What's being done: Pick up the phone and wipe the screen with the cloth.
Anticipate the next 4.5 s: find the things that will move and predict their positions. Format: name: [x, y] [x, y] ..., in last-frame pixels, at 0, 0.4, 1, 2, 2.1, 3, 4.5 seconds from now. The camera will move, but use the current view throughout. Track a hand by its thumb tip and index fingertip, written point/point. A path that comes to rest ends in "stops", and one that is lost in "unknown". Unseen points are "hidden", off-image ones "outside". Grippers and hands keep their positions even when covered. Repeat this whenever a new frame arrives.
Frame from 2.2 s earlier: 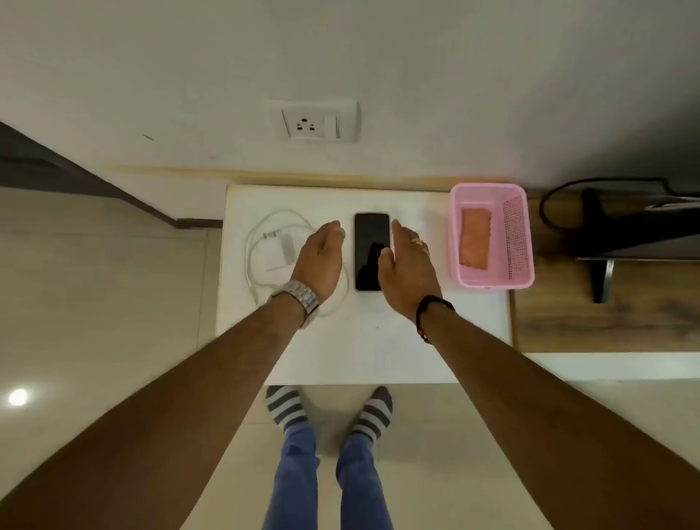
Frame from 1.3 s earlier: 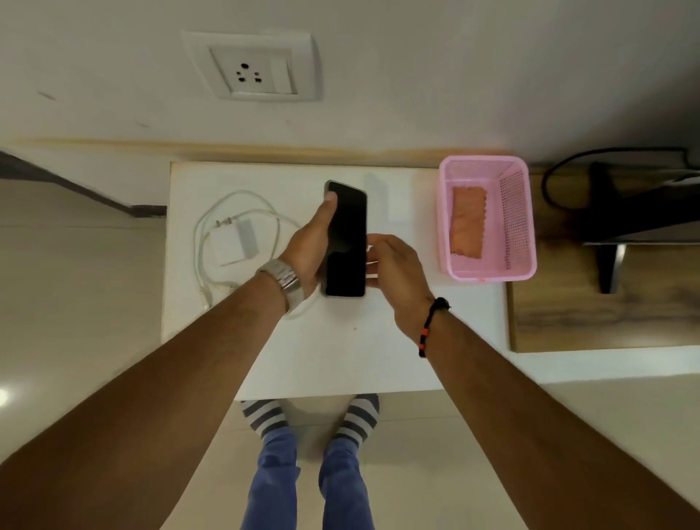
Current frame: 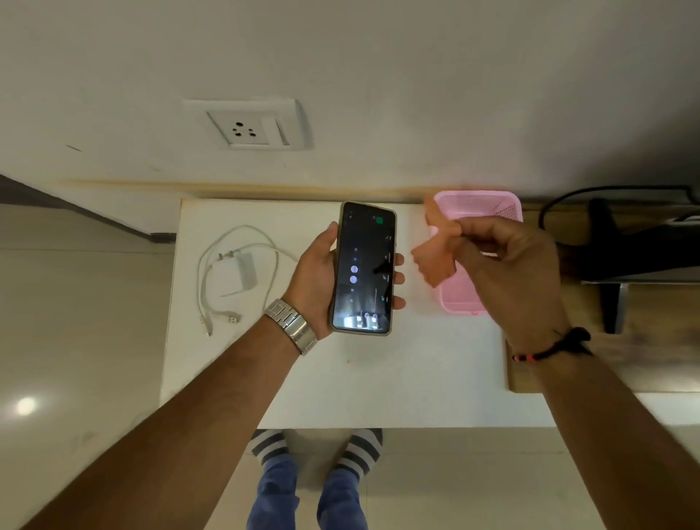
black smartphone: [364, 268] [366, 270] [346, 291] [343, 323] [332, 314] [300, 250] [326, 297]
orange cleaning cloth: [436, 246] [392, 229] [350, 234] [325, 213] [315, 222] [334, 293] [324, 246]
left hand: [340, 227]/[394, 247] [341, 227]/[394, 243] [323, 241]/[370, 256] [324, 274]/[364, 294] [313, 251]/[366, 270] [257, 207]/[326, 209] [299, 237]/[364, 249]
right hand: [451, 234]/[446, 234] [403, 208]/[395, 191] [361, 282]/[350, 272] [344, 243]/[327, 243] [328, 252]/[320, 255] [351, 346]/[354, 335] [343, 299]/[323, 286]

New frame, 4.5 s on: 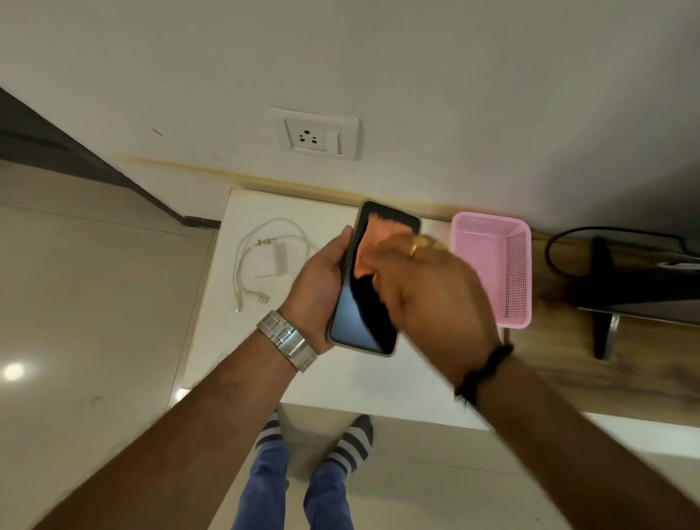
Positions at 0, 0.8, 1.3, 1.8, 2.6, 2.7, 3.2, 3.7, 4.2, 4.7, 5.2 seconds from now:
black smartphone: [369, 282] [377, 297] [354, 286] [368, 287] [382, 300] [369, 294] [370, 255] [365, 258] [383, 252] [390, 281] [374, 270]
orange cleaning cloth: [376, 239] [380, 212] [365, 240] [387, 237] [380, 222] [369, 220] [350, 279] [361, 254] [342, 303] [407, 204] [391, 247]
left hand: [351, 231]/[403, 248] [358, 247]/[399, 261] [348, 239]/[391, 256] [348, 239]/[393, 259] [366, 247]/[409, 262] [363, 241]/[405, 247] [343, 233]/[388, 250] [343, 220]/[393, 233] [354, 218]/[409, 237] [370, 233]/[417, 251] [352, 229]/[403, 240]
right hand: [386, 284]/[370, 271] [393, 227]/[375, 226] [363, 267]/[353, 269] [407, 264]/[387, 260] [399, 234]/[383, 235] [386, 244]/[369, 242] [345, 295]/[336, 274] [368, 284]/[362, 273] [356, 360]/[337, 335] [432, 209]/[411, 204] [409, 278]/[394, 276]

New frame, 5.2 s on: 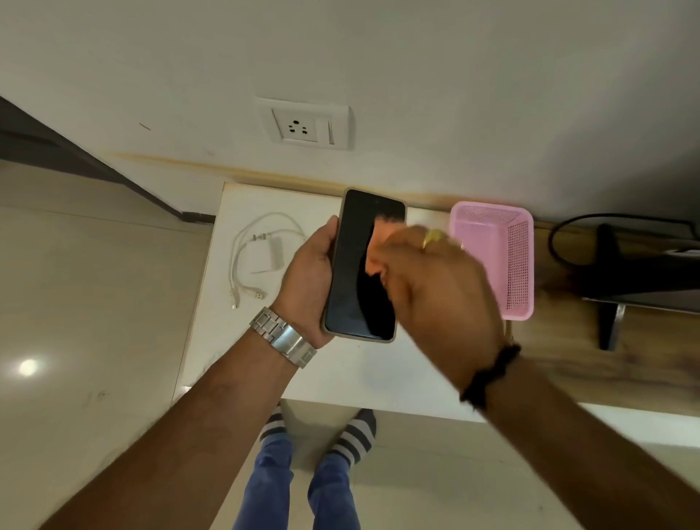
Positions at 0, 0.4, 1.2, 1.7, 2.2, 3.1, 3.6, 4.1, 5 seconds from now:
black smartphone: [364, 264] [362, 264] [356, 244] [365, 286] [367, 278] [371, 269] [374, 288] [367, 300] [369, 291]
orange cleaning cloth: [380, 240] [357, 240] [328, 276] [367, 229] [394, 223] [360, 270] [378, 224] [358, 224] [379, 217]
left hand: [340, 222]/[394, 232] [347, 222]/[395, 236] [334, 216]/[386, 237] [350, 234]/[402, 253] [346, 233]/[398, 248] [345, 238]/[392, 256] [355, 243]/[401, 258] [364, 249]/[399, 262] [355, 246]/[404, 265]
right hand: [398, 272]/[383, 270] [365, 264]/[356, 263] [326, 307]/[318, 294] [383, 249]/[371, 247] [418, 241]/[399, 239] [364, 305]/[360, 304] [398, 231]/[379, 232] [372, 233]/[354, 234] [399, 227]/[382, 230]

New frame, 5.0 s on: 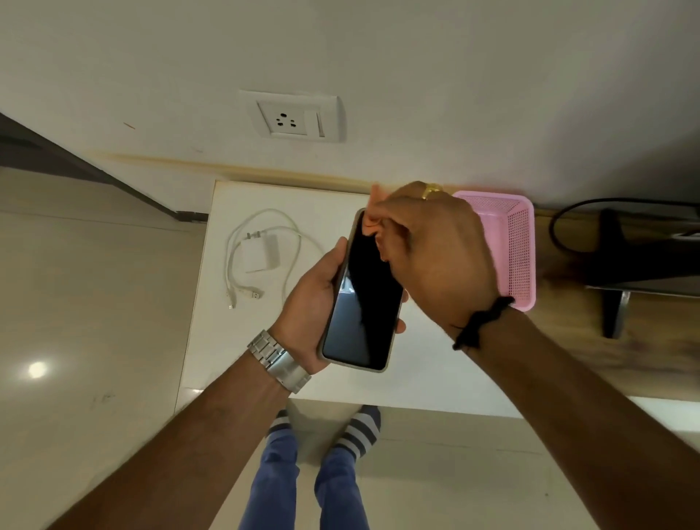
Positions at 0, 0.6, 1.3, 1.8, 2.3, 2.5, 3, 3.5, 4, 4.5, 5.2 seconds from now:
black smartphone: [365, 290] [353, 283] [344, 259] [347, 260] [351, 260] [353, 260] [353, 298] [360, 307] [367, 314] [369, 306] [362, 293]
orange cleaning cloth: [373, 213] [374, 267] [371, 281] [376, 313] [348, 313] [349, 313] [343, 259] [345, 237] [351, 238] [352, 219] [365, 238]
left hand: [350, 243]/[401, 261] [323, 234]/[366, 255] [311, 214]/[374, 226] [308, 220]/[363, 226] [311, 223]/[365, 234] [312, 223]/[369, 233] [353, 249]/[385, 261] [354, 251]/[387, 261] [349, 240]/[398, 256] [340, 246]/[393, 260] [337, 241]/[390, 250]
right hand: [395, 222]/[377, 226] [387, 296]/[375, 294] [384, 325]/[378, 313] [396, 339]/[372, 329] [366, 344]/[341, 336] [365, 342]/[344, 324] [353, 263]/[338, 267] [362, 243]/[343, 251] [366, 245]/[347, 245] [371, 226]/[353, 231] [383, 241]/[367, 252]

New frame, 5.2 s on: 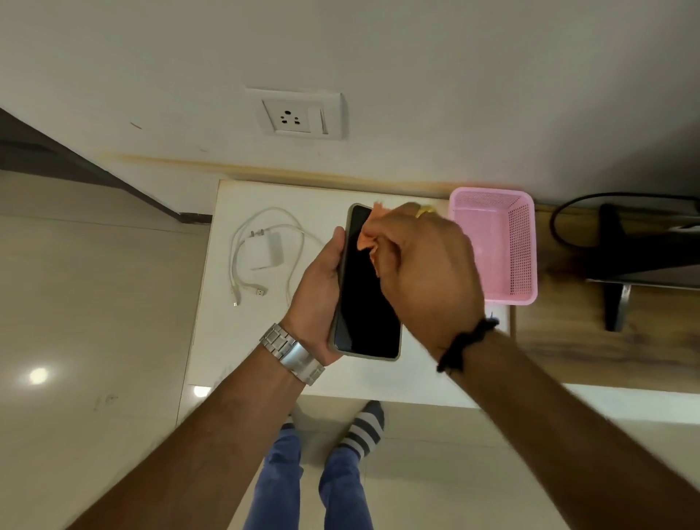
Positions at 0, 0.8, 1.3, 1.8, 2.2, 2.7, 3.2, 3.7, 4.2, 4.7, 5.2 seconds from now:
black smartphone: [367, 284] [363, 269] [376, 284] [376, 263] [393, 292] [380, 272] [385, 278] [387, 283] [388, 272] [384, 264] [395, 280]
orange cleaning cloth: [371, 228] [356, 281] [398, 266] [362, 304] [390, 215] [400, 209] [402, 237] [382, 205] [402, 204] [395, 266] [402, 219]
left hand: [342, 234]/[394, 242] [330, 233]/[391, 250] [343, 239]/[393, 254] [342, 230]/[393, 240] [371, 243]/[416, 253] [350, 227]/[405, 243] [361, 234]/[408, 249] [370, 228]/[413, 236] [363, 225]/[416, 242] [361, 222]/[410, 237] [377, 233]/[417, 246]
right hand: [388, 231]/[372, 243] [369, 294]/[355, 310] [410, 286]/[392, 278] [378, 339]/[355, 328] [405, 210]/[389, 224] [415, 206]/[398, 214] [413, 252]/[399, 256] [396, 207]/[382, 217] [419, 201]/[402, 206] [406, 296]/[390, 292] [418, 223]/[402, 230]

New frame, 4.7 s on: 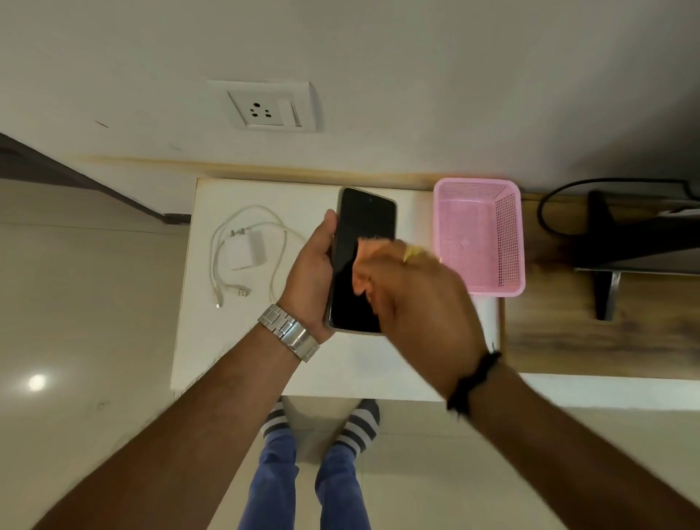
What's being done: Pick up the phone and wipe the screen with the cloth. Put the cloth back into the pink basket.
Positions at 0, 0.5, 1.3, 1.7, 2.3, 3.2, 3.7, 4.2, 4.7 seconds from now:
black smartphone: [360, 259] [372, 275] [361, 249] [355, 260] [365, 253] [365, 270] stops
orange cleaning cloth: [367, 260] [373, 210] [380, 206] [346, 330] [393, 275] [388, 296] [395, 278] [410, 261] [416, 264]
left hand: [333, 216]/[386, 229] [351, 226]/[393, 238] [338, 200]/[387, 215] [329, 219]/[371, 233] [366, 242]/[360, 249] [389, 289]/[384, 284] [391, 243]/[389, 246] [405, 219]/[411, 210] [398, 251]/[415, 234]
right hand: [379, 292]/[363, 288] [388, 214]/[374, 222] [405, 221]/[383, 222] [354, 341]/[341, 333] [403, 282]/[395, 268] [411, 287]/[390, 291] [407, 306]/[405, 306] [411, 297]/[413, 300] [414, 281]/[410, 273]

